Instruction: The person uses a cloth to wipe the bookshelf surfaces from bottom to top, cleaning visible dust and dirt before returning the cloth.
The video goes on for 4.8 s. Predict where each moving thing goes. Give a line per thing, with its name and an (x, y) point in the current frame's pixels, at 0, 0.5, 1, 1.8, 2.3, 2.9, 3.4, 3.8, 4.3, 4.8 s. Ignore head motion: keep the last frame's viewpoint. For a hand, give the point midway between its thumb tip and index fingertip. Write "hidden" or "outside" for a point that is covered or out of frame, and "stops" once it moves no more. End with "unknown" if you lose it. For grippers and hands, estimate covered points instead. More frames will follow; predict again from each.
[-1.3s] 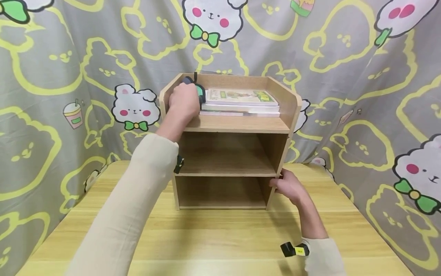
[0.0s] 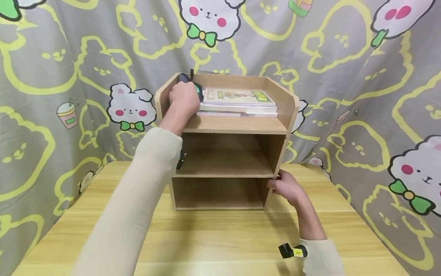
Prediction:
dark gray and green cloth: (193, 85) (190, 88) (188, 93) (188, 94) (190, 89) (192, 85) (192, 84) (190, 86) (186, 99) (185, 104)
left hand: (191, 97) (188, 105) (187, 116) (189, 113) (189, 105) (191, 98) (190, 98) (189, 101) (189, 119) (186, 129)

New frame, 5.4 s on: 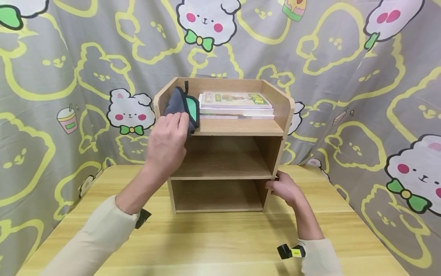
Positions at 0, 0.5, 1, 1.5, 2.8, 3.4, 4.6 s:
dark gray and green cloth: (183, 108) (162, 111) (159, 138) (166, 208) (168, 206) (165, 162) (159, 119)
left hand: (180, 124) (156, 104) (155, 123) (175, 202) (171, 198) (158, 151) (149, 98)

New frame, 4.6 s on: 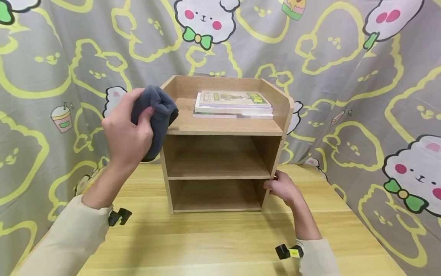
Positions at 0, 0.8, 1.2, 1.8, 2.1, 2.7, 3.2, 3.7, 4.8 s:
dark gray and green cloth: (157, 119) (171, 163) (178, 205) (171, 220) (171, 219) (165, 191) (160, 164) (154, 123) (160, 98)
left hand: (146, 96) (169, 148) (181, 196) (172, 214) (170, 213) (163, 186) (156, 153) (143, 104) (165, 90)

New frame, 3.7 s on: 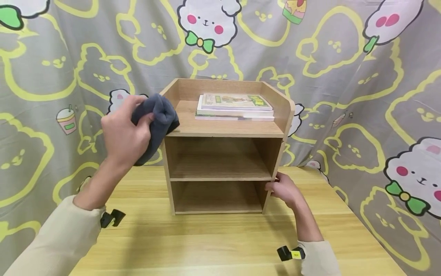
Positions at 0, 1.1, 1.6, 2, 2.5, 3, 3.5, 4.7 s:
dark gray and green cloth: (157, 124) (163, 100) (165, 104) (170, 97) (167, 95) (169, 103) (167, 104) (169, 98)
left hand: (146, 106) (168, 92) (167, 93) (171, 85) (170, 75) (170, 88) (171, 91) (174, 92)

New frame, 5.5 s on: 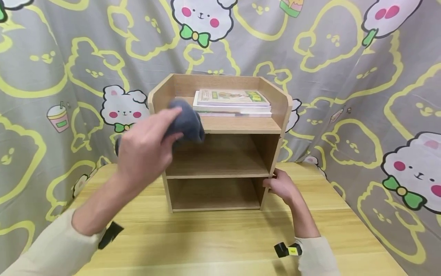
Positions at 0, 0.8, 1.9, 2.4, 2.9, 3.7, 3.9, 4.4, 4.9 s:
dark gray and green cloth: (178, 124) (178, 213) (164, 217) (176, 214) (227, 211) (237, 212) (212, 213) (168, 218) (171, 218)
left hand: (181, 121) (186, 213) (182, 221) (189, 212) (237, 212) (243, 213) (219, 214) (176, 217) (176, 214)

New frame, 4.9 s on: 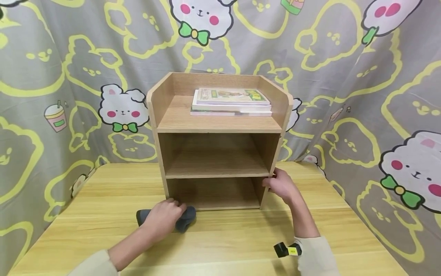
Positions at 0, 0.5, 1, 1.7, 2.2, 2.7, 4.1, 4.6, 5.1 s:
dark gray and green cloth: (171, 218) (197, 215) (236, 212) (238, 213) (192, 216) (177, 215) (247, 213) (234, 218) (192, 188)
left hand: (175, 214) (203, 211) (242, 213) (244, 214) (197, 216) (183, 215) (255, 213) (242, 217) (201, 183)

